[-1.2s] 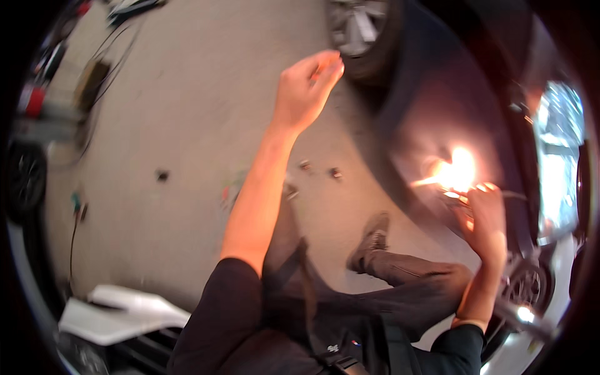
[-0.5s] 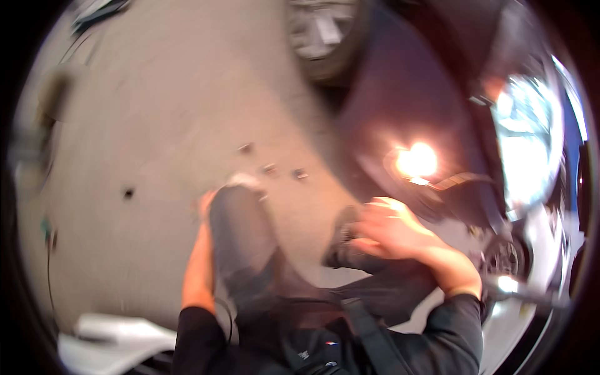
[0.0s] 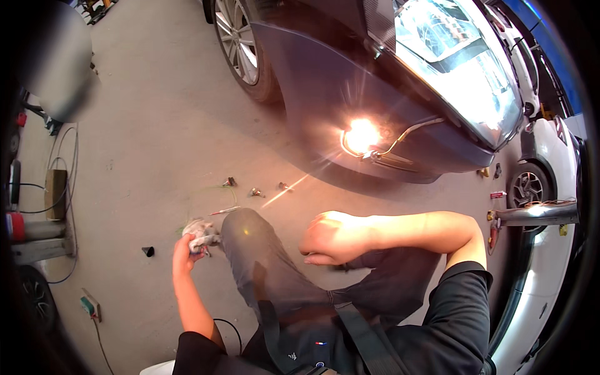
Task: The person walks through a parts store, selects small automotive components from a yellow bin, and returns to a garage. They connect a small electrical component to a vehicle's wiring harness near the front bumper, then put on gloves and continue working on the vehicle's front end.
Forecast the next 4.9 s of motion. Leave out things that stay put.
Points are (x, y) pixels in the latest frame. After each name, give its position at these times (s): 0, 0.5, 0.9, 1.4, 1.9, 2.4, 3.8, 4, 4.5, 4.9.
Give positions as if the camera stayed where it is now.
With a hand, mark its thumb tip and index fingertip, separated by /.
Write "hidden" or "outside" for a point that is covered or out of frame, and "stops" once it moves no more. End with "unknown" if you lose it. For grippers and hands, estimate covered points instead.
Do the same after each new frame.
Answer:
white work glove with blue cuff: (199, 232) (201, 194) (234, 218) (232, 198) (220, 196) (246, 200) (233, 180) (212, 174) (190, 190) (181, 199)
white work glove with blue cuff: hidden hidden hidden (245, 177) (257, 199) (260, 158) (266, 178) hidden hidden hidden
left hand: (193, 237)/(197, 235) (189, 213)/(192, 201) (250, 227)/(241, 223) (232, 223)/(232, 219) (219, 208)/(210, 194) (228, 200)/(225, 201) (222, 188)/(226, 181) (213, 173)/(218, 172) (189, 165)/(203, 159) (175, 169)/(176, 162)
right hand: (312, 261)/(317, 249) (233, 235)/(222, 201) (254, 222)/(248, 213) (248, 204)/(243, 195) (261, 209)/(244, 184) (263, 161)/(265, 160) (249, 204)/(255, 198) (237, 198)/(246, 197) (223, 230)/(227, 215) (207, 234)/(215, 226)

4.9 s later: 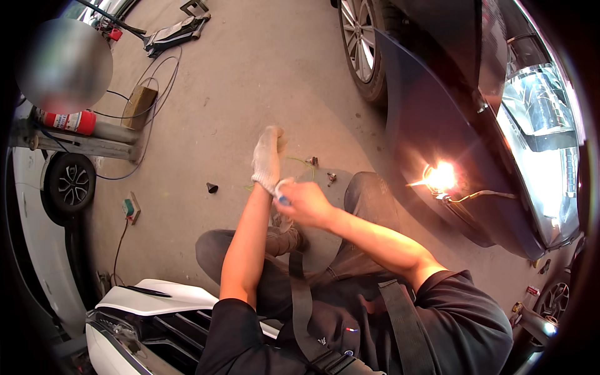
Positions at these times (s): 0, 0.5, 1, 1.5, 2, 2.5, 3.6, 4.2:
white work glove with blue cuff: hidden (310, 128) (285, 144) (273, 117) (269, 161) hidden hidden hidden
small halogen bulb: (312, 161) (312, 161) (312, 161) (312, 161) (312, 161) (312, 161) (285, 189) (274, 177)
small halogen bulb: (332, 176) (332, 176) (332, 176) (332, 176) (332, 176) (333, 178) hidden (285, 188)
circuit tester with green wire and red clip: (292, 161) (292, 161) (292, 161) (292, 161) (292, 161) (292, 161) (264, 184) (224, 201)
left hand: (273, 135)/(276, 128) (294, 126)/(304, 132) (285, 134)/(289, 144) (272, 141)/(262, 149) (281, 193)/(273, 194) (196, 269)/(202, 272) (205, 261)/(211, 264) (206, 253)/(213, 257)
right hand: (278, 200)/(288, 197) (298, 136)/(300, 134) (288, 165)/(283, 137) (269, 127)/(262, 123) (262, 164)/(262, 149) (338, 180)/(338, 172) (286, 194)/(289, 189) (281, 178)/(272, 179)

